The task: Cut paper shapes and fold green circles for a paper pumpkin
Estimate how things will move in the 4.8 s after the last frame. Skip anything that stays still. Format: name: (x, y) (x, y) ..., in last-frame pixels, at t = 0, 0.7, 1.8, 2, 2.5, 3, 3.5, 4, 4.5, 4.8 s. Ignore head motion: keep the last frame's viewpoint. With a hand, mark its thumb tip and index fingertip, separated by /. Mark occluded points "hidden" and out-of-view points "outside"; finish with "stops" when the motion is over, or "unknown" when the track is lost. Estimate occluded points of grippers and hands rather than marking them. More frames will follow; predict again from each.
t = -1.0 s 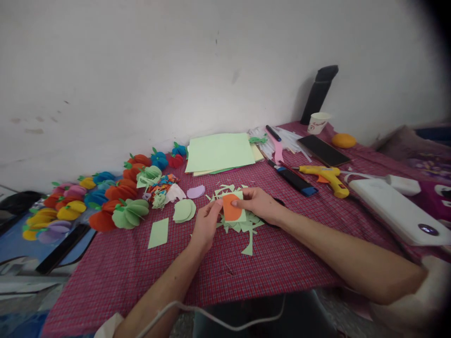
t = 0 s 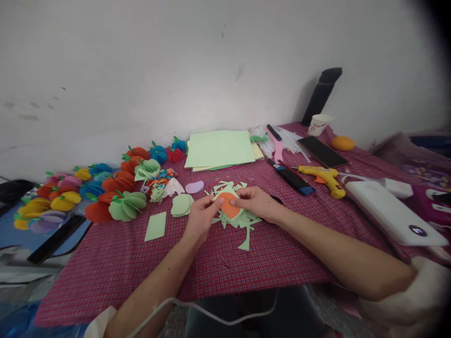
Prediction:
orange paper template with green paper: (228, 204) (222, 199) (223, 203) (223, 209) (209, 198) (184, 191) (179, 184) (187, 187) (192, 191) (194, 191)
black-handled scissors: (276, 200) (276, 200) (276, 200) (276, 200) (276, 200) (251, 206) (258, 197) (235, 196) (226, 208) (227, 207)
left hand: (224, 200)/(226, 203) (227, 204)/(229, 200) (228, 204)/(231, 199) (229, 205)/(229, 201) (212, 194)/(212, 192) (186, 184)/(183, 182) (181, 178)/(177, 175) (187, 181)/(184, 182) (192, 184)/(191, 182) (195, 185)/(195, 183)
right hand: (231, 202)/(235, 207) (231, 202)/(236, 208) (232, 207)/(241, 214) (231, 210)/(243, 216) (234, 202)/(235, 206) (264, 211)/(252, 196) (266, 204)/(254, 195) (242, 213)/(233, 204) (237, 222)/(223, 211) (237, 219)/(222, 207)

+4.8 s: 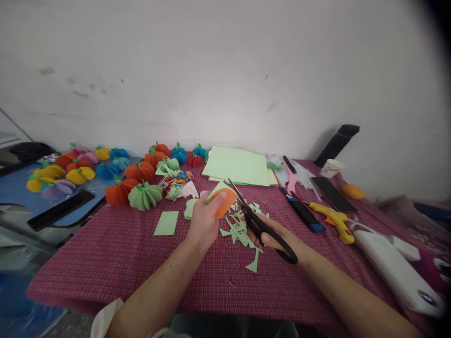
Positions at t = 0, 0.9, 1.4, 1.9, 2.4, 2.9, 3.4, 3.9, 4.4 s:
orange paper template with green paper: (223, 199) (223, 199) (224, 200) (224, 201) (228, 204) (229, 207) (230, 208) (232, 212) (236, 217)
black-handled scissors: (254, 222) (254, 220) (255, 220) (257, 221) (260, 221) (259, 221) (262, 222) (271, 224) (278, 228)
left hand: (227, 194)/(224, 192) (227, 194)/(225, 193) (227, 195)/(226, 193) (227, 195)/(226, 194) (233, 199)/(232, 199) (234, 200)/(235, 199) (235, 202)/(235, 201) (239, 208)/(237, 207) (244, 213)/(241, 212)
right hand: (262, 236)/(243, 221) (261, 234)/(248, 228) (261, 235)/(254, 236) (263, 237)/(253, 232) (266, 236)/(249, 222) (264, 235)/(248, 224) (268, 236)/(252, 226) (279, 241)/(264, 234) (285, 245)/(268, 236)

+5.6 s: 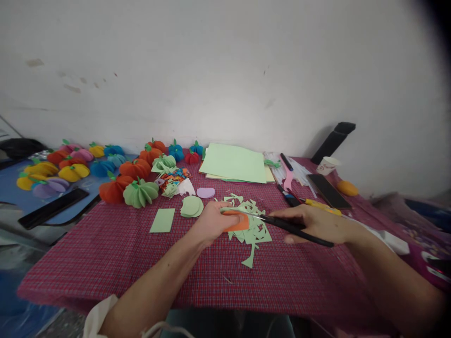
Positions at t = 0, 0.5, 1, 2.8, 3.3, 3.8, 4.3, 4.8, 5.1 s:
orange paper template with green paper: (237, 220) (238, 222) (237, 218) (243, 229) (245, 231) (240, 195) (223, 195) (221, 198) (215, 196)
black-handled scissors: hidden hidden (278, 224) (252, 212) (253, 216) (265, 181) (247, 187) (246, 190) (249, 220)
left hand: (241, 218)/(242, 218) (242, 219)/(244, 218) (243, 216)/(241, 215) (248, 231)/(244, 233) unknown

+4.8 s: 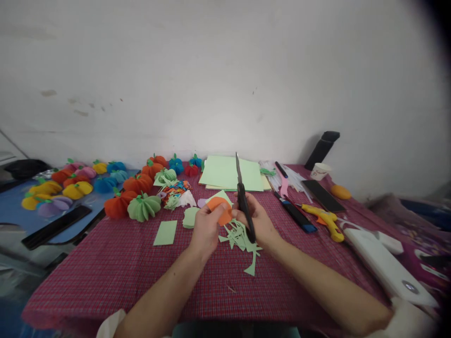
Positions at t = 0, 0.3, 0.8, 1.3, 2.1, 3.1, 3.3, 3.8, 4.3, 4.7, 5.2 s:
black-handled scissors: (243, 199) (248, 227) (239, 229) (238, 229) (237, 227) (237, 228) (237, 227) (237, 227) (238, 228) (241, 229) (244, 229)
right hand: (234, 213)/(236, 198) (248, 242)/(239, 229) (238, 244)/(233, 236) (236, 242)/(231, 234) (235, 242)/(229, 232) (235, 243)/(230, 232) (235, 244)/(230, 232) (235, 243)/(230, 234) (235, 243)/(230, 231) (237, 242)/(232, 233) (242, 244)/(242, 243)

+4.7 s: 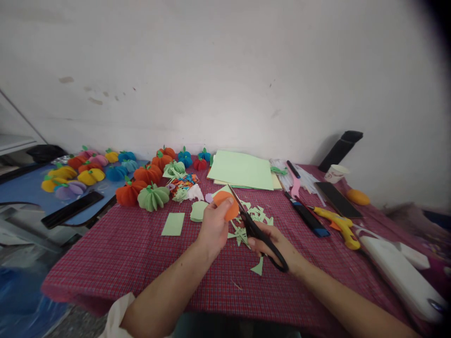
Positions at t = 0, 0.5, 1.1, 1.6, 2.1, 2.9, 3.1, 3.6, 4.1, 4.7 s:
orange paper template with green paper: (226, 205) (228, 206) (231, 208) (232, 208) (235, 212) (237, 214) (238, 214) (239, 215) (239, 216) (244, 220)
black-handled scissors: (251, 226) (254, 227) (253, 225) (257, 225) (263, 227) (264, 226) (264, 226) (267, 226) (273, 223) (257, 197)
left hand: (234, 199)/(231, 201) (235, 200)/(233, 201) (238, 203)/(236, 206) (240, 204)/(238, 206) (244, 207)/(242, 209) (248, 210)/(245, 211) (247, 210)/(244, 211) (249, 211)/(246, 213) (249, 211)/(246, 212) (256, 219)/(253, 220)
right hand: (247, 240)/(240, 230) (251, 242)/(251, 241) (250, 238)/(244, 230) (255, 239)/(250, 234) (264, 244)/(251, 230) (266, 242)/(254, 230) (266, 241)/(254, 229) (269, 241)/(257, 231) (272, 236)/(263, 227) (251, 216)/(248, 195)

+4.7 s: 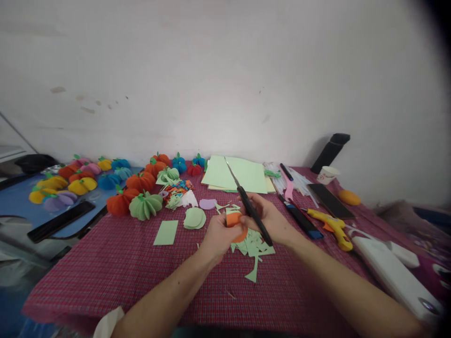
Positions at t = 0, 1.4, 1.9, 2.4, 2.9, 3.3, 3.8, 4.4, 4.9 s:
orange paper template with green paper: (236, 226) (237, 226) (228, 220) (229, 222) (229, 222) (229, 222) (230, 223) (233, 226) (234, 228)
black-handled scissors: (247, 203) (248, 203) (254, 229) (253, 231) (252, 230) (252, 230) (253, 230) (258, 231) (260, 232)
left hand: (247, 225)/(245, 226) (239, 216)/(236, 218) (229, 208)/(227, 211) (230, 210)/(226, 213) (230, 210)/(227, 214) (230, 210)/(227, 214) (231, 211)/(227, 213) (237, 215)/(234, 217) (238, 217)/(235, 219)
right hand: (242, 222)/(239, 201) (240, 220)/(241, 202) (257, 245)/(245, 233) (255, 249)/(244, 237) (255, 247)/(245, 237) (255, 246)/(244, 238) (256, 245)/(245, 237) (262, 248)/(248, 237) (263, 247)/(250, 238)

